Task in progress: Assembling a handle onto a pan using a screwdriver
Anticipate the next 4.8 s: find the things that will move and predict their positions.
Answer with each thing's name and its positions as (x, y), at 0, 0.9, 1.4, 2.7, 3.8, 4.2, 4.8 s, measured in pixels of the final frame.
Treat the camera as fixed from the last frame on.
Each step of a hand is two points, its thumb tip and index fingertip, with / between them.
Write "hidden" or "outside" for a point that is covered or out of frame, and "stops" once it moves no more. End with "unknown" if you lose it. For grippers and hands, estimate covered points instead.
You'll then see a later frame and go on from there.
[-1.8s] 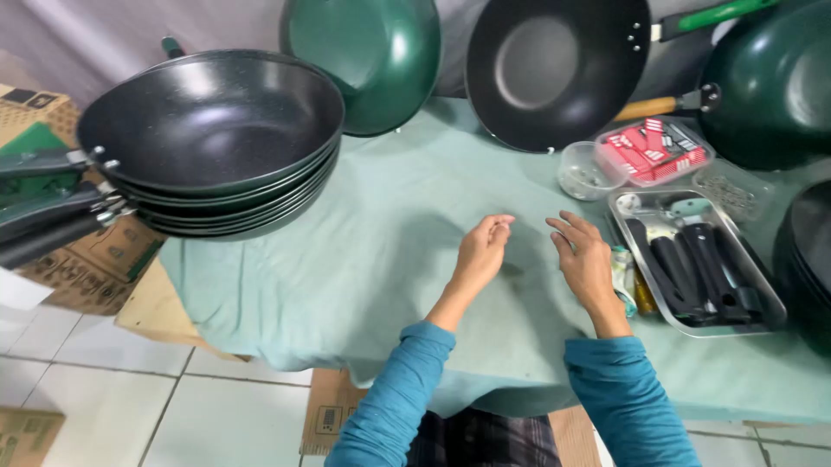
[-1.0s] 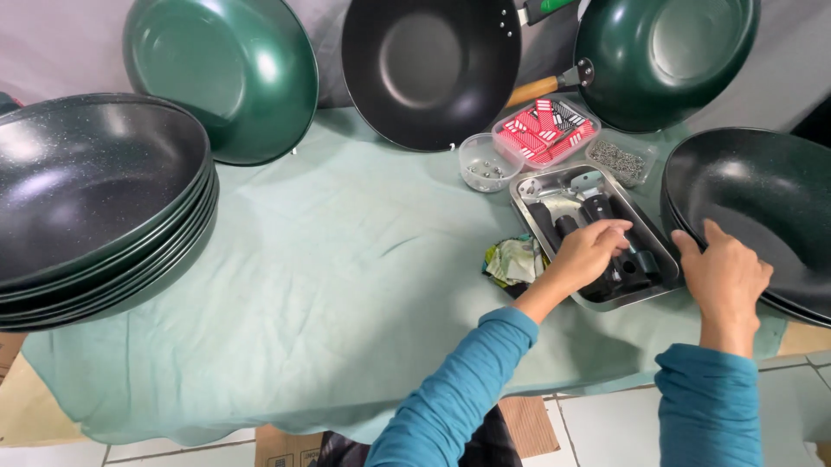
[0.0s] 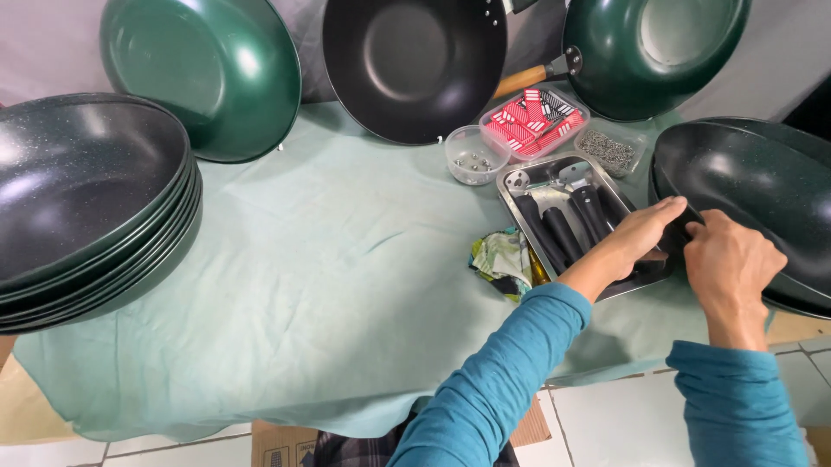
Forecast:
green pan with dark speckled interior: (760, 208) (515, 123) (345, 173) (366, 176) (375, 195) (361, 208) (378, 216)
left hand: (683, 200)/(680, 199) (463, 203)/(445, 184) (314, 262)/(299, 247) (292, 224)/(278, 199) (293, 244)/(272, 213) (293, 255)/(273, 221) (307, 255)/(306, 233)
right hand: (701, 224)/(699, 235) (481, 233)/(463, 227) (397, 269)/(385, 267) (377, 299)/(375, 275) (485, 228)/(478, 215) (480, 232)/(476, 216) (481, 235)/(485, 211)

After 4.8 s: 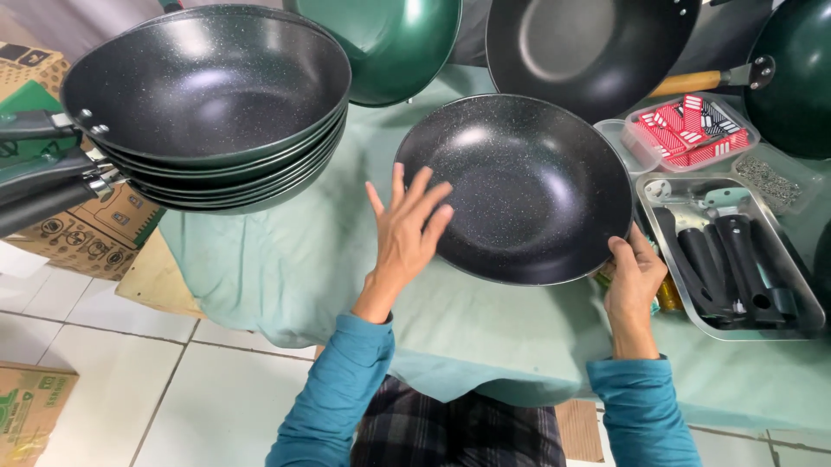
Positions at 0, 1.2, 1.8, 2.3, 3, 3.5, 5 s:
green pan with dark speckled interior: (514, 189) (565, 131) (487, 187) (485, 194) (491, 183) stops
black pan handle with metal bracket: (740, 256) (740, 256) (740, 256) (740, 256) (740, 256) (740, 256) (740, 239)
left hand: (449, 208)/(448, 187) (476, 189)/(472, 220) (396, 195)/(419, 200) (390, 197)/(412, 202) (398, 179)/(419, 186) (485, 247)/(497, 241) (479, 250)/(493, 242)
right hand: (613, 236)/(624, 213) (628, 232)/(606, 214) (619, 232)/(601, 217) (541, 266)/(560, 226) (530, 260)/(526, 218) (524, 257)/(530, 217) (728, 265)/(761, 231)

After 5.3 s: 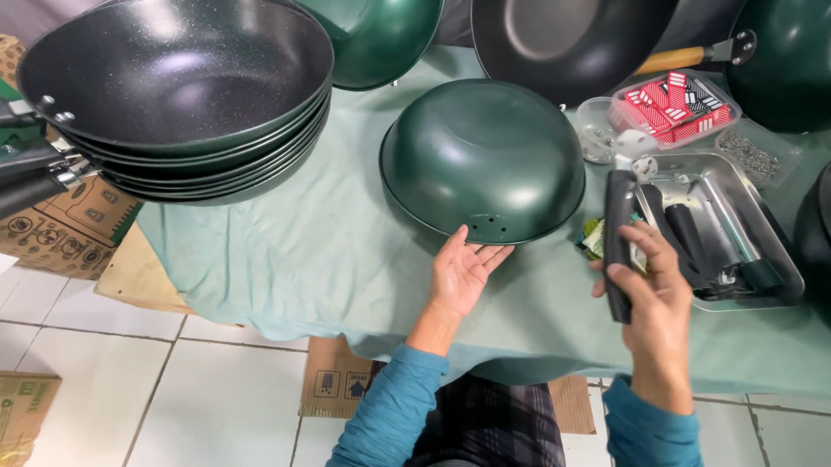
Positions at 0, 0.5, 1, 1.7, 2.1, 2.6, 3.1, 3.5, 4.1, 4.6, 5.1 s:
black pan handle with metal bracket: (619, 226) (513, 264) (489, 300) (492, 293) (492, 294) (490, 294) (494, 293) (494, 294) (495, 297) (494, 298) (488, 296)
left hand: (465, 228)/(490, 219) (453, 216)/(495, 218) (466, 222)/(490, 232) (490, 210)/(499, 222) (493, 212)/(501, 229) (492, 213)/(502, 227) (494, 214)/(504, 225) (494, 213)/(503, 225) (494, 214)/(502, 228) (493, 213)/(504, 226) (489, 218)/(490, 214)
right hand: (614, 267)/(625, 233) (504, 314)/(495, 284) (483, 349)/(476, 314) (496, 343)/(483, 317) (506, 338)/(486, 319) (490, 356)/(484, 326) (496, 354)/(488, 324) (497, 355)/(489, 326) (551, 301)/(545, 285) (647, 110)/(631, 94) (605, 129)/(602, 123)

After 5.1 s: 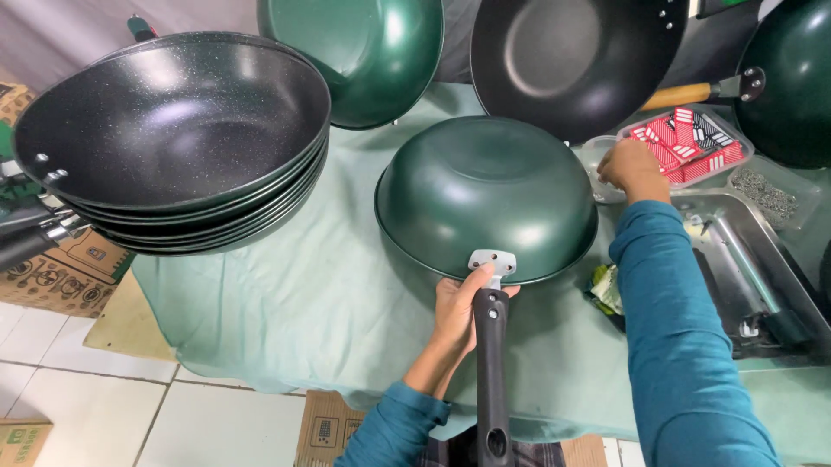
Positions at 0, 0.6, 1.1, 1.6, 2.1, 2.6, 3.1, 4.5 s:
left hand: (490, 273)/(492, 267) (489, 280)/(489, 273) (478, 279)/(480, 279) (483, 276)/(481, 279) (483, 269)/(479, 305) (478, 278)/(479, 272) (482, 273)/(481, 264) (489, 254)/(485, 244)
right hand: (612, 169)/(609, 163) (601, 168)/(602, 165) (591, 177)/(588, 171) (598, 180)/(599, 177) (623, 169)/(619, 169) (553, 332)/(554, 333) (531, 316)/(527, 307) (528, 274)/(525, 264)

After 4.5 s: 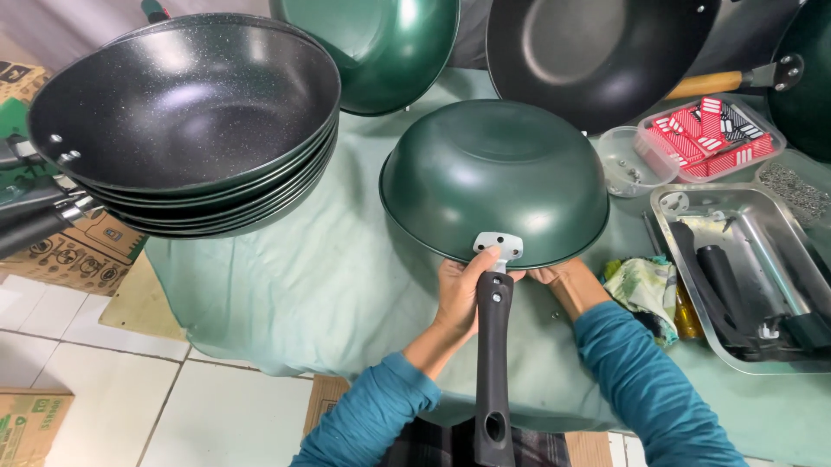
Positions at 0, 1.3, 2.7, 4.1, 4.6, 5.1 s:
black pan handle with metal bracket: (493, 344) (493, 350) (501, 359) (491, 355) stops
small metal nut: (556, 314) (556, 314) (500, 255) stops
left hand: (501, 250)/(497, 239) (498, 259)/(495, 251) (506, 265)/(502, 262) (505, 260)/(499, 243) (498, 254)/(492, 241) (492, 258)/(486, 247)
right hand: (541, 270)/(538, 260) (541, 267)/(537, 270) (507, 257)/(501, 251) (505, 253)/(499, 248) (503, 253)/(496, 247) (499, 257)/(496, 247)

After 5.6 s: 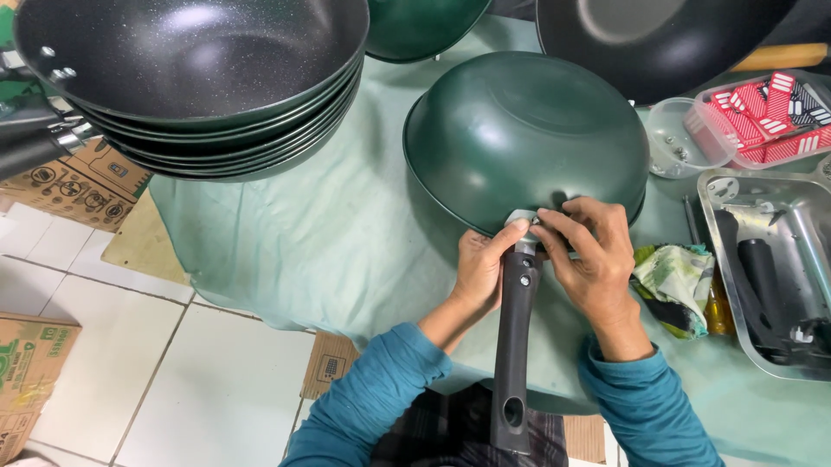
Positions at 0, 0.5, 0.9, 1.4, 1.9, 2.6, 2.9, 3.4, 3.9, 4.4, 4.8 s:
right hand: (539, 221)/(544, 210) (538, 220)/(539, 213) (532, 227)/(538, 211) (541, 222)/(543, 216) (538, 222)/(540, 212) (543, 221)/(540, 216) (539, 220)/(542, 217) (539, 222)/(537, 215) (537, 224)/(538, 217) (535, 224)/(534, 213) (556, 227)/(545, 215)

